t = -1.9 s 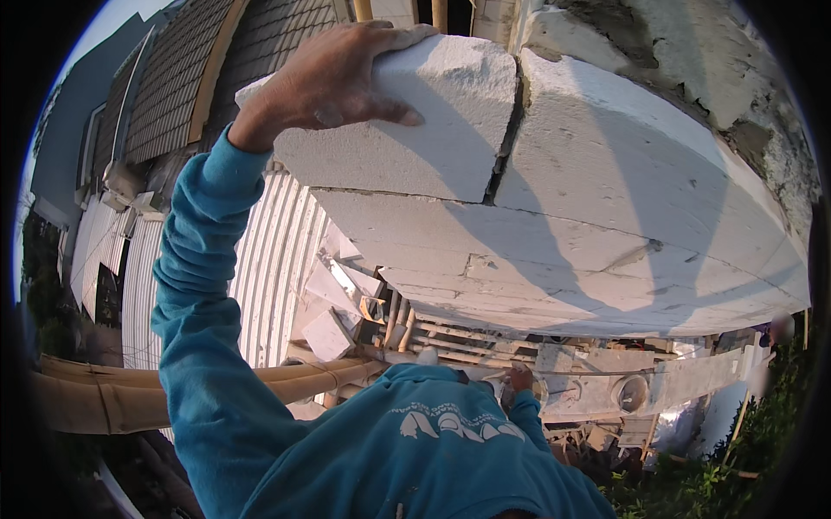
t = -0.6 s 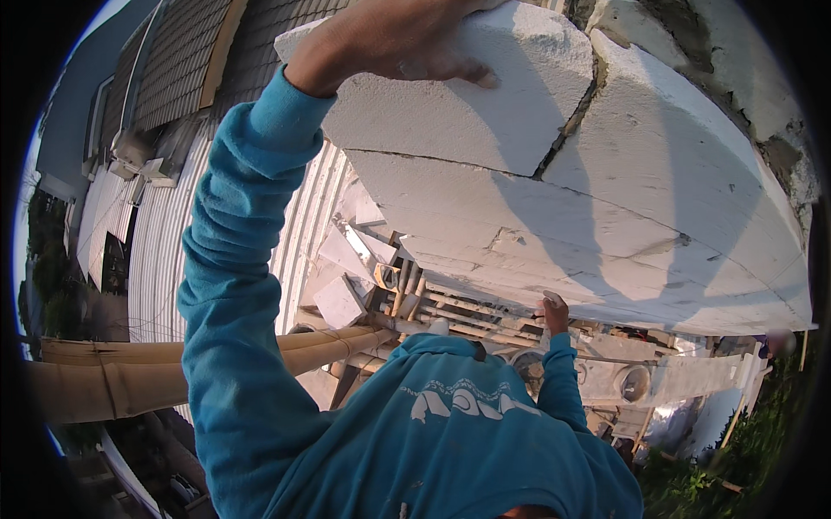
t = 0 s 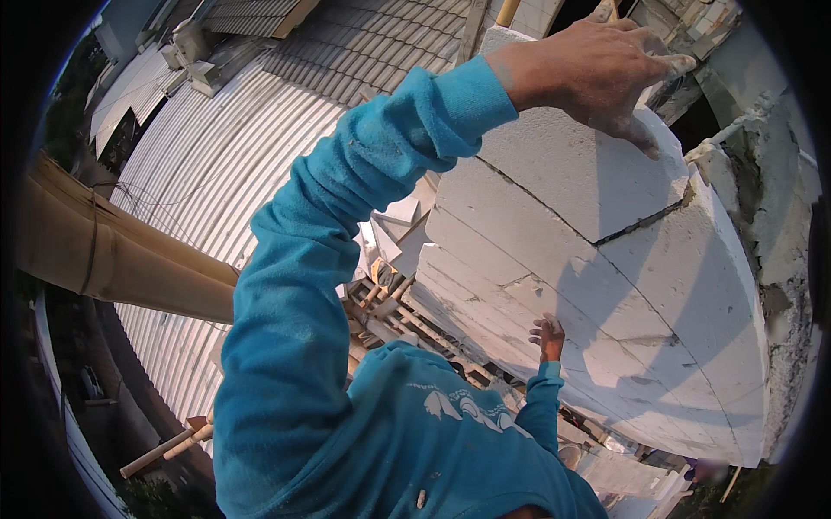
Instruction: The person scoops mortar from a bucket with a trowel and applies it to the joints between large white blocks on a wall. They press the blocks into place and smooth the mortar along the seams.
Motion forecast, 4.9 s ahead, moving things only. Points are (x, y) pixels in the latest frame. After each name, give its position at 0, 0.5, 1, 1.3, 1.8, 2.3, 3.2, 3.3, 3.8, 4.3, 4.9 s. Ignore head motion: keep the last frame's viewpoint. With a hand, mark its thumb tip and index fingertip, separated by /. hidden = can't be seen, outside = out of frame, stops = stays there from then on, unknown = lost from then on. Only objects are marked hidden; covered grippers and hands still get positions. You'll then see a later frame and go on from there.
white concrete block with chipped corner: (578, 156) (553, 143) (562, 148) (556, 137) (564, 142) (564, 144) (568, 146) (571, 146) (568, 147) (542, 131) (520, 118)
left hand: (639, 138)/(660, 65) (492, 137)/(472, 107) (493, 133)/(477, 117) (495, 130)/(480, 113) (502, 130)/(486, 122) (502, 132)/(489, 122) (499, 136)/(487, 123) (486, 139)/(477, 129) (447, 143)/(447, 145) (435, 105)/(435, 75) (420, 53)/(441, 40)
right hand: (543, 322)/(543, 314) (694, 292)/(668, 286) (664, 40)/outside (602, 75)/(580, 46) (611, 74)/(596, 40) (593, 77)/(584, 47) (584, 105)/(591, 74) (583, 108)/(593, 67) (581, 69)/(577, 24) (754, 166)/(749, 65) (714, 427)/(731, 395)

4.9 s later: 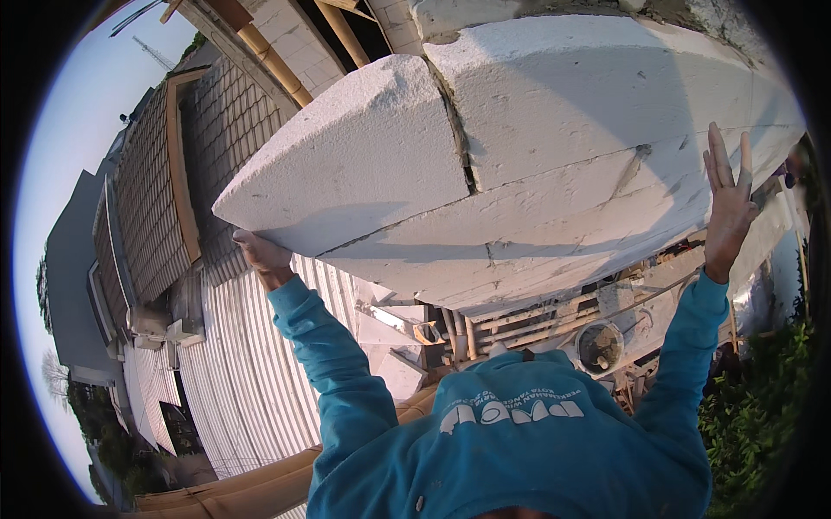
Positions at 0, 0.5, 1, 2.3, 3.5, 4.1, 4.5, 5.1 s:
left hand: (234, 239)/(244, 197) (290, 224)/(271, 201) (303, 224)/(297, 212) (288, 281)/(314, 251) (266, 205)/(293, 190) (243, 256)/(262, 220) (318, 178)/(264, 136) (328, 131)/(312, 102)
right hand: (755, 194)/(740, 131) (690, 175)/(683, 118) (682, 116)/(670, 60) (552, 256)/(550, 235) (565, 296)/(564, 279) (561, 287)/(557, 271) (560, 277)/(554, 262) (583, 286)/(584, 277)

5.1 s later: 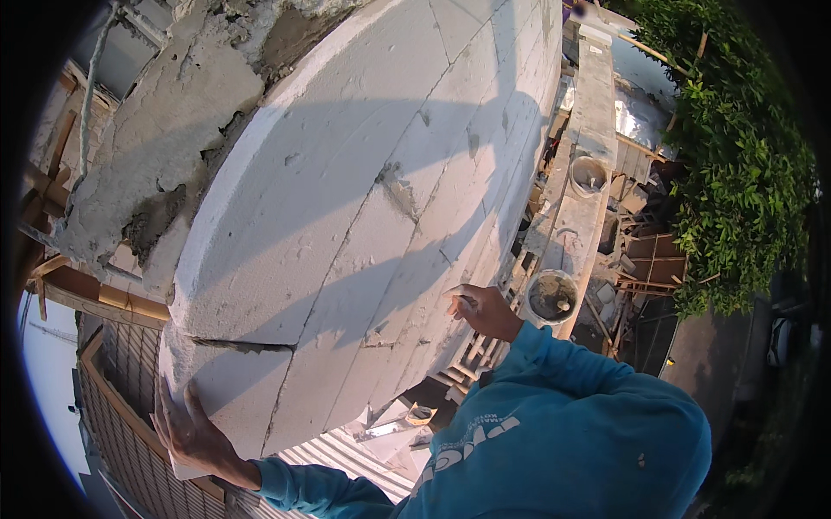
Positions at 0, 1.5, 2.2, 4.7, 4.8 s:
steel trowel with wooden handle: hidden hidden (561, 292) (573, 314) (571, 290)
left hand: (184, 389)/(162, 378) (371, 26)/(318, 4) (365, 14)/outside (266, 120)/(211, 114) (263, 124)/(209, 122)
right hand: (455, 305)/(451, 297) (543, 338)/(542, 339) (564, 301)/(561, 301) (570, 339)/(578, 338) (568, 318)/(574, 316)

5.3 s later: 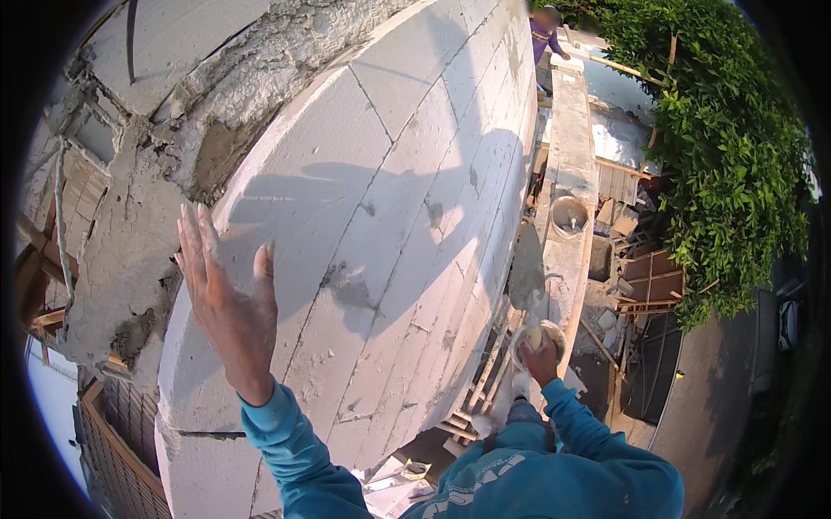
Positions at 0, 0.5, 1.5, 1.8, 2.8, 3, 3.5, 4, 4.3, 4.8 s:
steel trowel with wooden handle: (528, 288) (450, 320) (313, 410) (329, 400) (423, 369) (484, 362) (562, 399) (550, 339) (541, 331) hidden
left hand: (277, 256)/(221, 210) (430, 439)/(410, 411) (390, 479)/(373, 466) (390, 483)/(373, 471) (398, 476)/(385, 466) (404, 471)/(392, 460) (399, 485)/(400, 487) (310, 504)/(297, 518) (300, 515)/(291, 510) outside/(231, 514)
right hand: (520, 342)/(530, 335) (475, 375)/(479, 354) (371, 432)/(358, 410) (375, 419)/(366, 396) (455, 401)/(463, 382) (503, 396)/(515, 381) (558, 421)/(571, 416) (555, 362)/(566, 354) (546, 354)/(557, 348) (544, 384)/(555, 373)

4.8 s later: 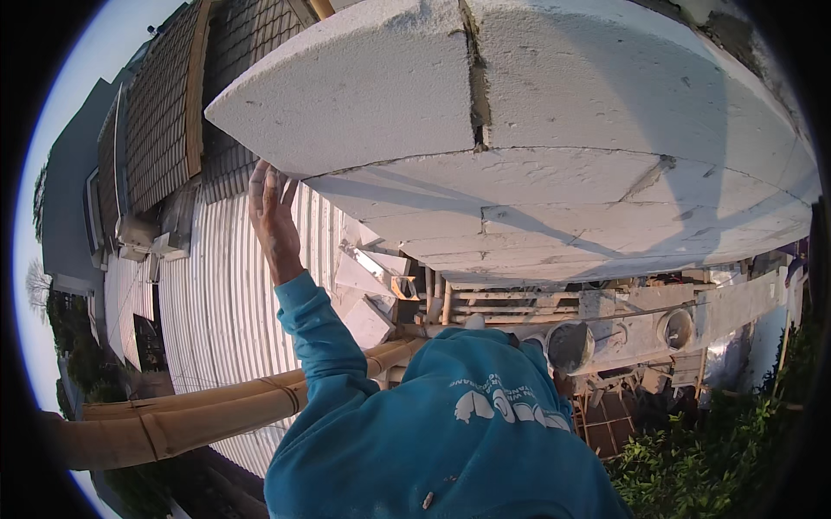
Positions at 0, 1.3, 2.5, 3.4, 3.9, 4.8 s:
steel trowel with wooden handle: hidden (553, 367) (559, 367) (563, 358) (553, 352) (600, 256)
left hand: (271, 180)/(267, 160) (455, 271)/(443, 265) (407, 348)/(388, 344) (410, 344)/(394, 343) (415, 330)/(402, 330) (440, 326)/(442, 321)
right hand: (553, 370)/(562, 373) (534, 381)/(539, 387) (551, 381)/(552, 382) (549, 363)/(555, 361) (539, 366)/(548, 368) (610, 296)/(622, 274)

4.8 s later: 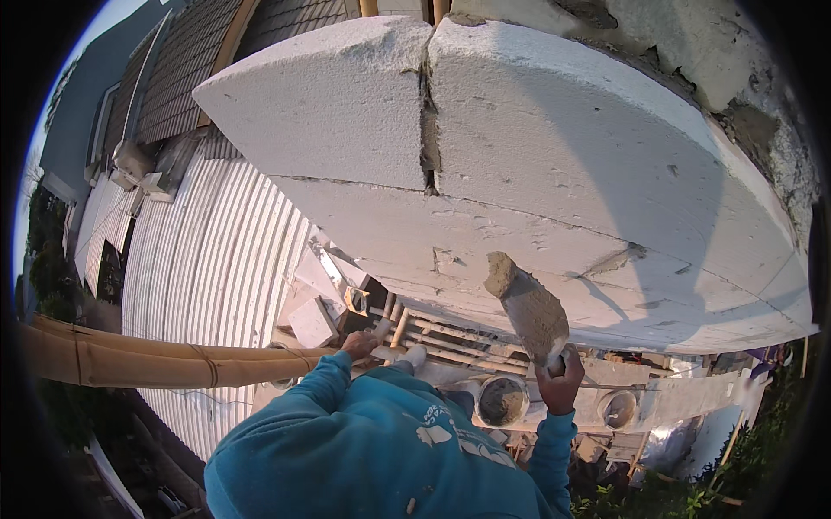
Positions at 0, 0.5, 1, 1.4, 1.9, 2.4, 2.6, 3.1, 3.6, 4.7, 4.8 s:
steel trowel with wooden handle: (539, 324) (520, 236) (524, 231) (528, 236) (542, 213) (541, 134) (571, 109) (536, 46) (648, 124) (477, 435) (482, 423)
left hand: (373, 348)/(376, 344) (380, 357)/(381, 357) (377, 350)/(378, 351) (380, 353)/(380, 353) (378, 358)/(377, 358) (380, 354)/(380, 351) (378, 360)/(377, 357) (374, 347)/(372, 345) (375, 347)/(376, 343) (308, 356)/(302, 359) (305, 359)/(297, 361)
right hand: (539, 366)/(557, 348) (541, 300)/(537, 294) (533, 293)/(546, 275) (530, 296)/(539, 279) (530, 285)/(541, 267) (524, 275)/(517, 242) (554, 288)/(552, 240) (652, 142)/(634, 140) (765, 218)/(753, 223) (460, 438)/(464, 444) (466, 431)/(468, 436)

